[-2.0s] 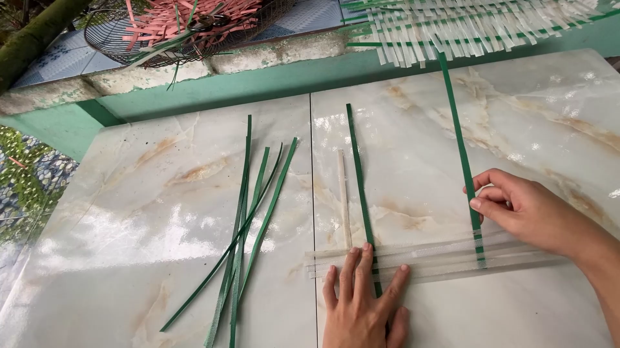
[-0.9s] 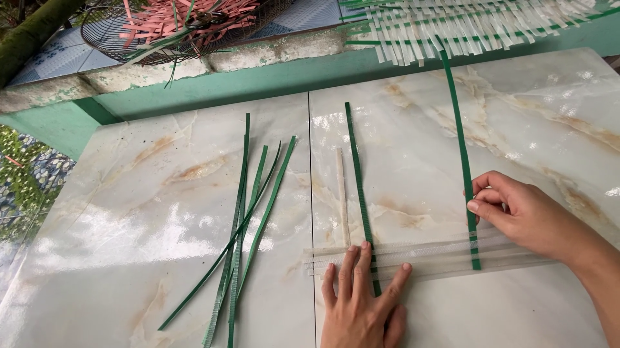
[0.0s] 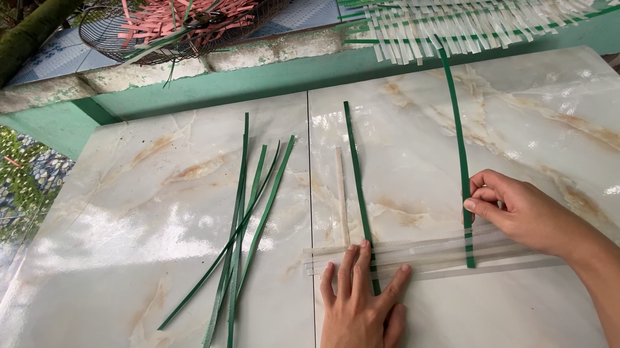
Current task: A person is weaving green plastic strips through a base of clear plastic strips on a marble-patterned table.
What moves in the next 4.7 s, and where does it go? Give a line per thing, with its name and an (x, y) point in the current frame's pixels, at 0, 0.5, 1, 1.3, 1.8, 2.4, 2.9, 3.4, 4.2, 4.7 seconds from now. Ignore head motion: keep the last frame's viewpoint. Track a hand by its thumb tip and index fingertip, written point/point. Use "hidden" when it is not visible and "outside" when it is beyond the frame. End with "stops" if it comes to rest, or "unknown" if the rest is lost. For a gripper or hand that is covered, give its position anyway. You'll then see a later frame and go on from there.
green plastic strip: (462, 155) (464, 153) (452, 171) (448, 191) (424, 204) (389, 212) (388, 227) (386, 230) (392, 224) (392, 224)
left hand: (396, 305)/(406, 268) (404, 303)/(407, 267) (404, 303)/(406, 267) (405, 305)/(406, 267) (405, 304)/(407, 267) (368, 303)/(371, 247) (379, 298)/(378, 252) (353, 296)/(344, 251) (366, 315)/(354, 290) (351, 307)/(352, 291)
right hand: (467, 202)/(473, 205) (468, 201)/(470, 201) (458, 224)/(471, 230) (453, 231)/(464, 237) (441, 297)/(429, 227) (418, 307)/(397, 238) (403, 335)/(393, 231) (394, 330)/(392, 234) (411, 299)/(399, 265) (410, 306)/(402, 265)

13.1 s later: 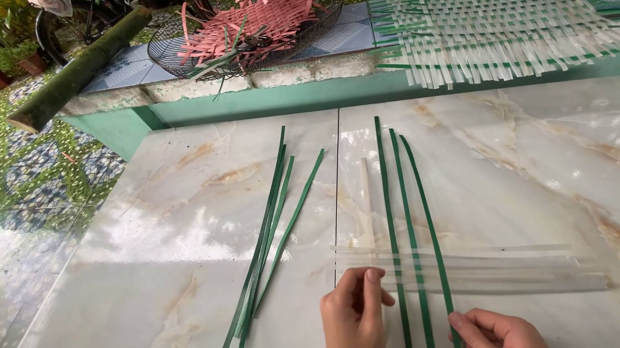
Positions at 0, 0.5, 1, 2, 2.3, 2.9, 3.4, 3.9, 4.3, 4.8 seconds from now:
green plastic strip: (435, 242) (465, 219) (488, 201) (537, 131) (531, 132) (520, 133) (520, 136) (513, 147) (504, 157) (489, 163)
left hand: (371, 272)/(385, 279) (357, 294)/(372, 298) (465, 347)/(462, 314) (468, 305)/(442, 264) (469, 307)/(441, 267) (465, 307)/(441, 267) (464, 307)/(442, 267) (466, 308)/(443, 268) (468, 311)/(448, 271) (467, 311)/(448, 273)

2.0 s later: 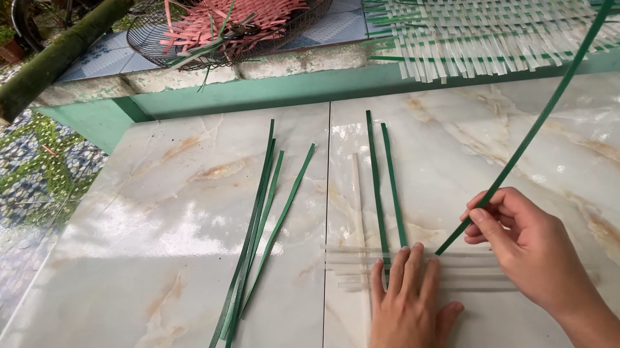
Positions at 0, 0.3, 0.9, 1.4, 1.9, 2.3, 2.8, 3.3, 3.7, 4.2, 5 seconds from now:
green plastic strip: (536, 128) (529, 128) (516, 129) (515, 132) (508, 143) (499, 154) (484, 159) (474, 159) (486, 164) (513, 145) (519, 148)
left hand: (461, 305)/(435, 262) (461, 307)/(433, 266) (458, 307)/(434, 266) (457, 307)/(434, 266) (458, 308)/(436, 267) (461, 311)/(441, 270) (460, 311)/(441, 273) (458, 310)/(441, 270) (459, 312)/(442, 272) stops
right hand: (475, 214)/(471, 219) (476, 208)/(475, 216) (486, 199)/(483, 206) (494, 197)/(489, 202) (491, 200)/(483, 202) (487, 201)/(476, 199) (473, 204)/(462, 201) (463, 203)/(450, 200) (476, 210)/(465, 208) (490, 209)/(484, 211) (498, 210)/(490, 213)

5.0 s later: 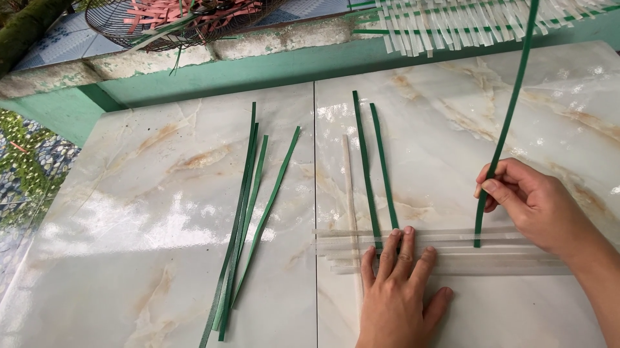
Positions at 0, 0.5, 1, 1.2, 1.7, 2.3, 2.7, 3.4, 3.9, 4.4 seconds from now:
green plastic strip: (508, 121) (492, 119) (487, 123) (472, 141) (475, 128) (479, 133) (457, 169) (458, 175) (459, 199) (443, 199)
left hand: (448, 290)/(431, 254) (448, 290)/(431, 253) (448, 290)/(431, 253) (449, 289)/(432, 252) (447, 290)/(430, 262) (441, 286)/(425, 281) (444, 280)/(427, 279) (416, 278)/(424, 278) stops
right hand: (486, 185)/(479, 188) (479, 187)/(470, 190) (481, 187)/(471, 188) (474, 189)/(460, 182) (476, 192)/(464, 194) (477, 196)/(467, 200) (469, 204)/(466, 199) (470, 199)/(463, 194) (470, 227)/(477, 230) (471, 225)/(462, 229)

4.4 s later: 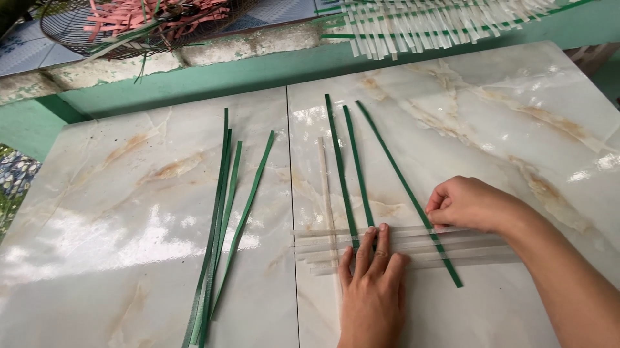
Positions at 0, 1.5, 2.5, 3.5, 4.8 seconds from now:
green plastic strip: (412, 195) (390, 202) (382, 204) (386, 209) (386, 213)
left hand: (391, 274)/(399, 272) (394, 275)/(378, 228) (333, 272)/(331, 242) (397, 283)/(381, 235) (400, 287)/(380, 237)
right hand: (438, 218)/(431, 223) (409, 291)/(389, 211) (404, 295)/(382, 211) (409, 307)/(388, 218) (406, 313)/(386, 217)

